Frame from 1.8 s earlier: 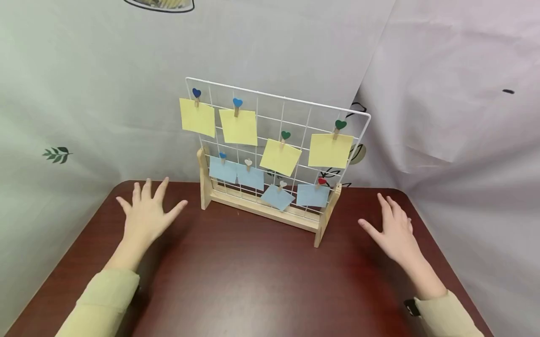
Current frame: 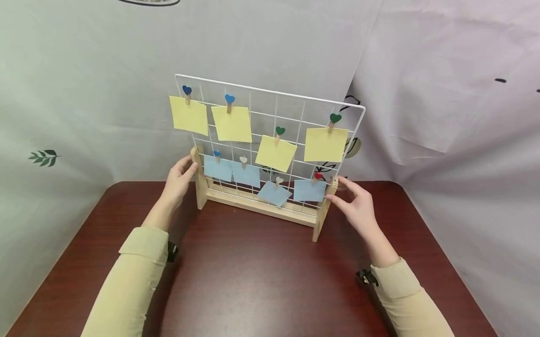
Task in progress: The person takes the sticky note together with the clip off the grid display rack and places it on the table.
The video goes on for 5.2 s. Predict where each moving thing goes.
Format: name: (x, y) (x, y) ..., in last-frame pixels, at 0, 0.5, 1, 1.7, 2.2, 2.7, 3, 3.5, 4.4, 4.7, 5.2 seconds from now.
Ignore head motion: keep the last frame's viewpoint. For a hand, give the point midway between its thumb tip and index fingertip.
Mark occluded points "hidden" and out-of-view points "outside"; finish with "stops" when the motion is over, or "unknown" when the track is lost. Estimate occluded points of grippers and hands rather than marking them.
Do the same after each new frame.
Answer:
left hand: (189, 158) (192, 160) (194, 164) (193, 165) (193, 165) (186, 164) (177, 160) (160, 147) (158, 119) (159, 114) (164, 108)
right hand: (329, 188) (330, 189) (331, 189) (328, 189) (332, 191) (336, 189) (343, 185) (350, 177) (284, 147) (254, 132) (207, 110)

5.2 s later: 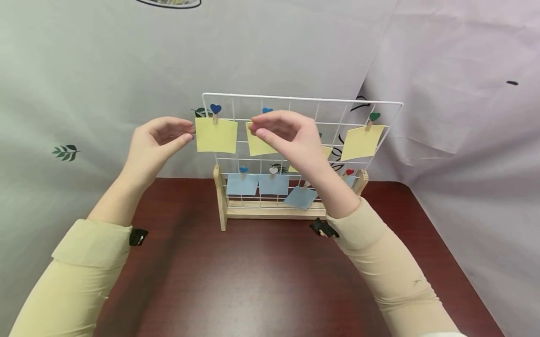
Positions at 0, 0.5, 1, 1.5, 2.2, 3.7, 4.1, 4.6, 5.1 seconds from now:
yellow sticky note: (216, 136) (216, 136) (216, 135) (216, 135) (215, 135) (215, 135) (215, 136) (211, 138) (207, 144)
dark blue heart clip: (216, 113) (216, 113) (216, 113) (216, 113) (216, 113) (213, 114) (214, 110) (216, 111) (228, 122)
left hand: (187, 129) (194, 130) (194, 131) (194, 130) (196, 129) (197, 130) (195, 131) (189, 133) (186, 141)
right hand: (250, 126) (220, 115) (218, 110) (216, 109) (210, 105) (208, 106) (207, 102) (214, 101) (228, 114)

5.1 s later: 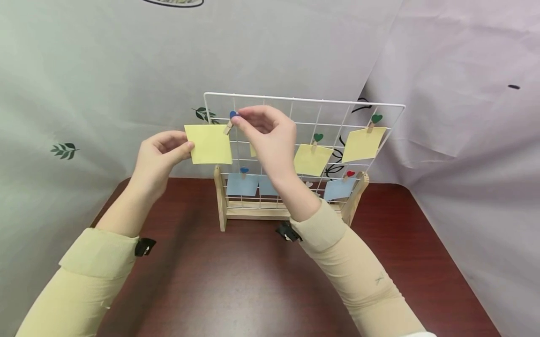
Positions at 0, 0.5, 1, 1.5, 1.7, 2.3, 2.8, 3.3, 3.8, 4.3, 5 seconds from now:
yellow sticky note: (208, 144) (200, 155) (192, 172) (191, 192) (191, 197) (194, 211) (195, 216) (196, 220) (199, 223) stops
dark blue heart clip: (230, 122) (257, 142) (286, 158) (311, 178) (318, 184) (342, 200) (353, 216) (361, 222) (362, 226) stops
left hand: (187, 141) (178, 153) (167, 173) (164, 192) (166, 198) (169, 214) (173, 218) (176, 220) (176, 222) (178, 225) (178, 227)
right hand: (230, 114) (257, 135) (286, 153) (312, 173) (320, 180) (343, 198) (354, 212) (362, 219) (361, 224) stops

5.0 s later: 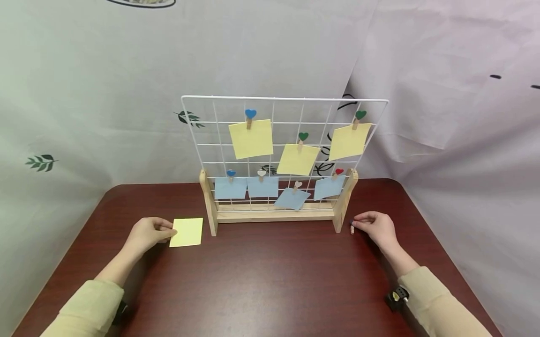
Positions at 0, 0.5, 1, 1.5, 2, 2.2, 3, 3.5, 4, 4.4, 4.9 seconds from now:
left hand: (167, 234) (162, 232) (159, 227) (165, 219) (173, 209) (180, 206) (203, 195) (219, 183) (227, 168) (231, 162) (234, 156)
right hand: (353, 224) (357, 218) (358, 211) (357, 208) (353, 203) (349, 199) (322, 187) (299, 181) (280, 167) (269, 151) (261, 128)

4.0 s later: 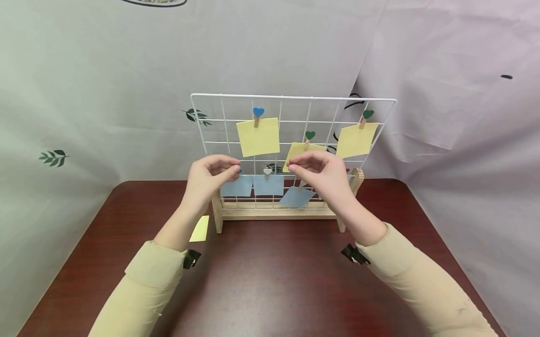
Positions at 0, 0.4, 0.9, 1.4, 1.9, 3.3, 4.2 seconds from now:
left hand: (234, 166) (237, 160) (240, 154) stops
right hand: (286, 165) (275, 149) (269, 127) (263, 114) (255, 109) stops

